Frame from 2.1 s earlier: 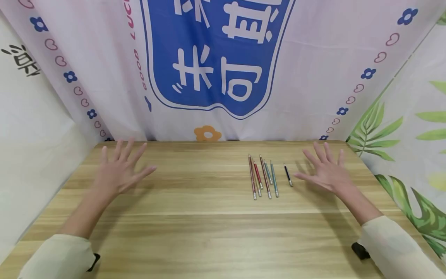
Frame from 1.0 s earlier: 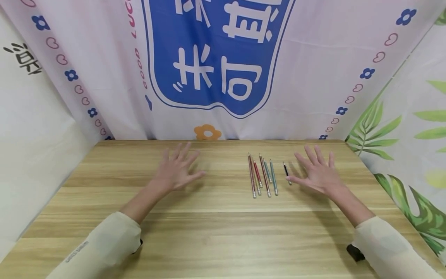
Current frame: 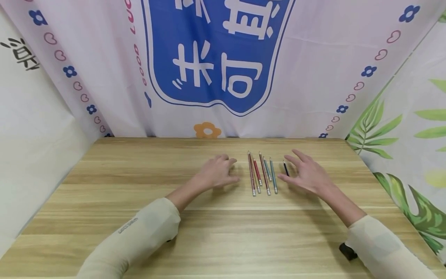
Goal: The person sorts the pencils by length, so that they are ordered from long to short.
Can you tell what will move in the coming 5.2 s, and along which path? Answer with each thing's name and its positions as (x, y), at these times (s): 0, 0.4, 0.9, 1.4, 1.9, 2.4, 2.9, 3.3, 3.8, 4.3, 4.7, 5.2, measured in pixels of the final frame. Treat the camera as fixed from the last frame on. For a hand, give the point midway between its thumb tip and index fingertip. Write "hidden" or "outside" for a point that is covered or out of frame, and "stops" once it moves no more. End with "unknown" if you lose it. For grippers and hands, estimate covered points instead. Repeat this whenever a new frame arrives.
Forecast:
red striped pencil: (252, 174) (252, 174) (251, 173) (244, 172) (233, 169) (230, 169) (227, 170) (217, 169) (202, 167) (182, 169) (172, 170) (164, 170)
left hand: (232, 169) (239, 170) (244, 169) (237, 171) (227, 171) (223, 170) (221, 169) (212, 168) (197, 167) (178, 168) (167, 168) (160, 168)
right hand: (276, 165) (273, 165) (270, 166) (268, 166) (266, 170) (260, 176) (260, 177) (260, 180) (258, 182) stops

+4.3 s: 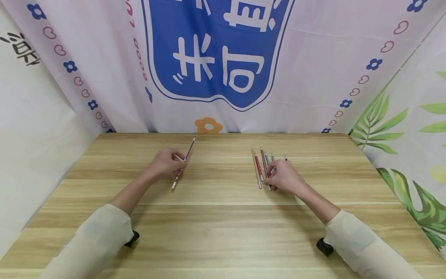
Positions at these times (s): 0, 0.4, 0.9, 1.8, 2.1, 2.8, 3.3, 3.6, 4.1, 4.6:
red striped pencil: (183, 164) (173, 166) (165, 165) (157, 168) (152, 169) (148, 172) stops
red striped pencil: (266, 168) (266, 168) (265, 168) (266, 164) (261, 162) (255, 160) (247, 159) (242, 161) (234, 162) (230, 164)
left hand: (179, 163) (169, 163) (162, 163) (153, 166) (148, 167) (144, 171) (143, 172) (145, 170) stops
right hand: (259, 179) (259, 179) (260, 179) (260, 172) (258, 170) (250, 169) (243, 170) (239, 172) (232, 174) (226, 174)

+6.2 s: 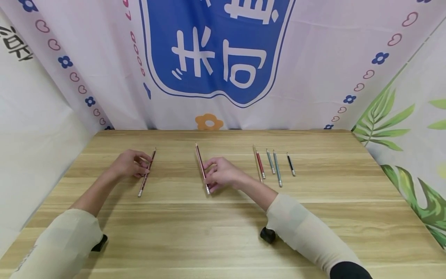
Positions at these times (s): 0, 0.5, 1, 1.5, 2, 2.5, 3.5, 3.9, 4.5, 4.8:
red striped pencil: (203, 168) (193, 169) (181, 173) (170, 174) (163, 174) (161, 173) stops
right hand: (198, 176) (188, 177) (176, 180) (165, 181) (157, 181) (156, 181) (151, 178) (151, 177) (156, 179) (164, 179)

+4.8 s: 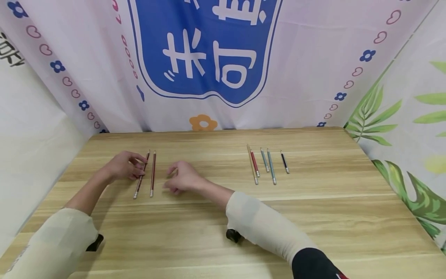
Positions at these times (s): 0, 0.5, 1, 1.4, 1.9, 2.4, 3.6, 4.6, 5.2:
left hand: (140, 168) (140, 166) (144, 163) (155, 159) (177, 159) (189, 160) (219, 161) (243, 164) (247, 169)
right hand: (159, 180) (175, 177) (190, 175) (203, 172) (218, 167) (229, 165) (245, 160) (256, 159) (257, 158)

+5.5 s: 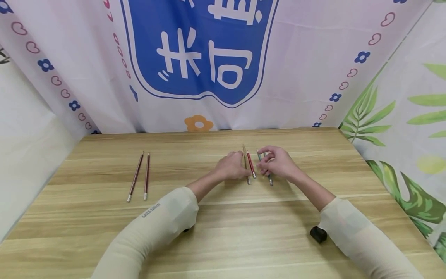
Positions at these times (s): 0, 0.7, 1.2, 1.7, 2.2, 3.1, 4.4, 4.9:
yellow wooden pencil: (246, 164) (236, 160) (233, 160) (231, 159) (223, 158) (211, 159) (197, 156) (193, 157)
long light-blue pencil: (268, 168) (268, 168) (268, 168) (268, 168) (268, 168) (268, 168) (261, 164) (255, 164)
left hand: (241, 169) (229, 166) (225, 166) (225, 160) (217, 160) (204, 160) (192, 160) (189, 161)

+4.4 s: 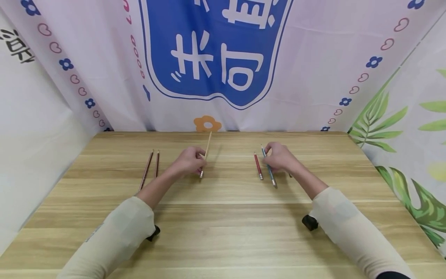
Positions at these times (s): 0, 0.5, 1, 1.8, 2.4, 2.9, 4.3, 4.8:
yellow wooden pencil: (206, 155) (202, 156) (200, 157) (187, 164) (179, 166) (173, 168) (170, 171) (169, 171)
long light-blue pencil: (269, 166) (262, 166) (258, 166) (251, 167) (250, 167) (247, 167) (239, 168) (234, 168)
left hand: (200, 159) (197, 160) (194, 159) (183, 163) (176, 166) (171, 170) (167, 169) (166, 169)
right hand: (259, 158) (252, 159) (248, 159) (243, 159) (241, 160) (238, 160) (230, 161) (226, 161)

